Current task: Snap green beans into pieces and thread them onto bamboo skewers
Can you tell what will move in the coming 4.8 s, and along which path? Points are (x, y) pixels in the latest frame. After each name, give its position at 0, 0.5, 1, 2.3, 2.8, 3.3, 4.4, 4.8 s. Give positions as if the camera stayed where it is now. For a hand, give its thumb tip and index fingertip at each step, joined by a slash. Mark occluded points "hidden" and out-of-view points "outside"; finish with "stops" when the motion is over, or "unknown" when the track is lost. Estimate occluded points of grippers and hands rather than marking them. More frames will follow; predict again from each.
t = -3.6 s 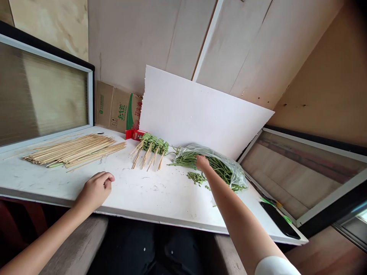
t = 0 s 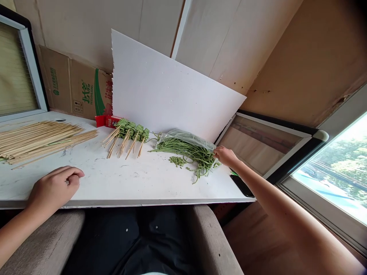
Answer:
long green bean: hidden hidden hidden (203, 137) (208, 126) (134, 150) (121, 168) (112, 170)
left hand: (74, 176)/(80, 176) (75, 176)/(81, 176) (74, 176)/(80, 176) (75, 176)/(82, 176) (77, 173)/(84, 173) (138, 193)/(158, 183) (128, 175)/(131, 149) (151, 172)/(155, 172)
right hand: (216, 155)/(215, 157) (223, 147)/(221, 148) unknown

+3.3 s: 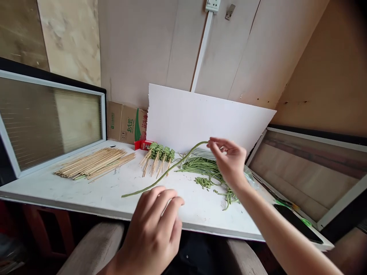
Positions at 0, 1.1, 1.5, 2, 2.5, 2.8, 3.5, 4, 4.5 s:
long green bean: (166, 173) (155, 188) (149, 188) (151, 192) (151, 193) (153, 195) (150, 188) (149, 185) (147, 180)
left hand: (172, 210)/(188, 202) (159, 194)/(162, 170) (178, 193)/(182, 194) (181, 196)/(184, 200) (173, 201)/(181, 206) (177, 200)/(182, 208) (181, 195)/(184, 196) stops
right hand: (211, 142)/(210, 140) (178, 191)/(185, 177) (182, 196)/(184, 192) (187, 197)/(182, 194) (191, 199)/(186, 203) (187, 198)/(188, 204) (184, 194)/(185, 196) stops

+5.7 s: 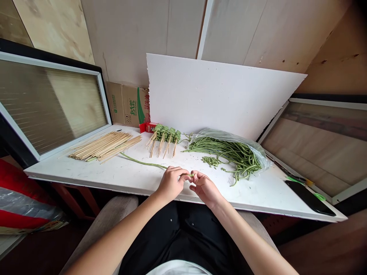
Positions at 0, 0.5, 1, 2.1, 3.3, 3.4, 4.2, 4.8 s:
long green bean: (155, 165) (155, 167) (155, 169) (159, 169) (157, 174) (157, 176) (156, 171) (153, 173)
left hand: (187, 175)/(191, 177) (189, 173)/(191, 179) (187, 167)/(188, 173) (187, 172)/(188, 170) (184, 172)/(184, 170) (184, 171)/(185, 170) (180, 176)/(187, 179) (177, 172)/(183, 167)
right hand: (194, 182)/(196, 179) (191, 181)/(194, 178) (203, 168)/(206, 170) (212, 152)/(212, 155) (188, 174)/(189, 170) (189, 173)/(189, 170) (187, 176)/(186, 177) (188, 175)/(189, 168)

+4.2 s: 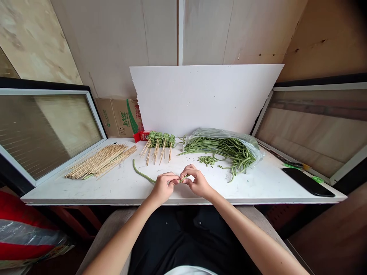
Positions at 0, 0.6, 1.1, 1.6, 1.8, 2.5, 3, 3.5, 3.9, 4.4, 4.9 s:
long green bean: (150, 180) (149, 181) (151, 181) (152, 179) (153, 177) (153, 179) (153, 177) (153, 177) (156, 177) stops
left hand: (175, 180)/(182, 182) (172, 177)/(178, 171) (178, 181)/(179, 177) (177, 182)/(181, 183) (177, 183)/(181, 184) (176, 178)/(180, 175) (179, 180)/(177, 172) (179, 180)/(179, 179) (181, 181)/(182, 181) (180, 181)/(181, 188) (181, 179)/(183, 181)
right hand: (182, 179)/(181, 181) (184, 178)/(184, 171) (182, 175)/(181, 174) (184, 179)/(180, 181) (180, 180)/(180, 182) (189, 170)/(190, 171) (191, 166)/(187, 171) (184, 176)/(184, 175) (182, 178)/(181, 179) (180, 181)/(181, 183) (188, 168)/(188, 168)

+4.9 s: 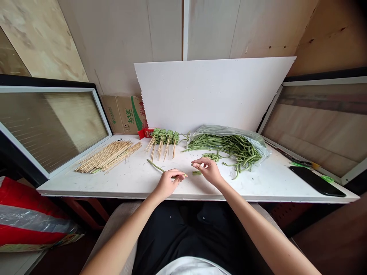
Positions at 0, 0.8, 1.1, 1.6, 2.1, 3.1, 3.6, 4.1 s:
short green bean piece: (196, 163) (196, 171) stops
left hand: (185, 175)/(187, 177) (182, 177)/(184, 168) (185, 179)/(185, 168) (184, 177)/(185, 178) (185, 176)/(186, 183) (184, 176)/(189, 174) (185, 177)/(185, 172) (184, 178)/(182, 169)
right hand: (193, 164)/(192, 165) (198, 163)/(195, 168) (187, 179)/(186, 172) (185, 177)/(185, 177) (184, 176)/(185, 177) (198, 165)/(197, 164) (200, 158)/(195, 164) (184, 180)/(182, 177)

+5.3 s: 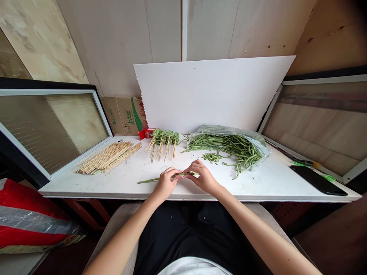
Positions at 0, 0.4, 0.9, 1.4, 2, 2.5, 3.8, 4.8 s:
long green bean: (157, 180) (158, 180) (159, 178) (157, 178) (160, 178) (156, 186) (163, 174) (162, 178)
left hand: (183, 175)/(183, 174) (183, 175)/(184, 176) (183, 176)/(184, 182) (180, 174)/(185, 175) (179, 175)/(184, 171) (183, 177)/(182, 169) (182, 176)/(187, 179) (183, 178)/(183, 173)
right hand: (184, 177)/(183, 173) (185, 175)/(183, 174) (184, 176)/(185, 178) (198, 161)/(195, 162) (200, 161)/(197, 165) (184, 179)/(182, 175) (186, 173)/(186, 174) (202, 159)/(198, 157)

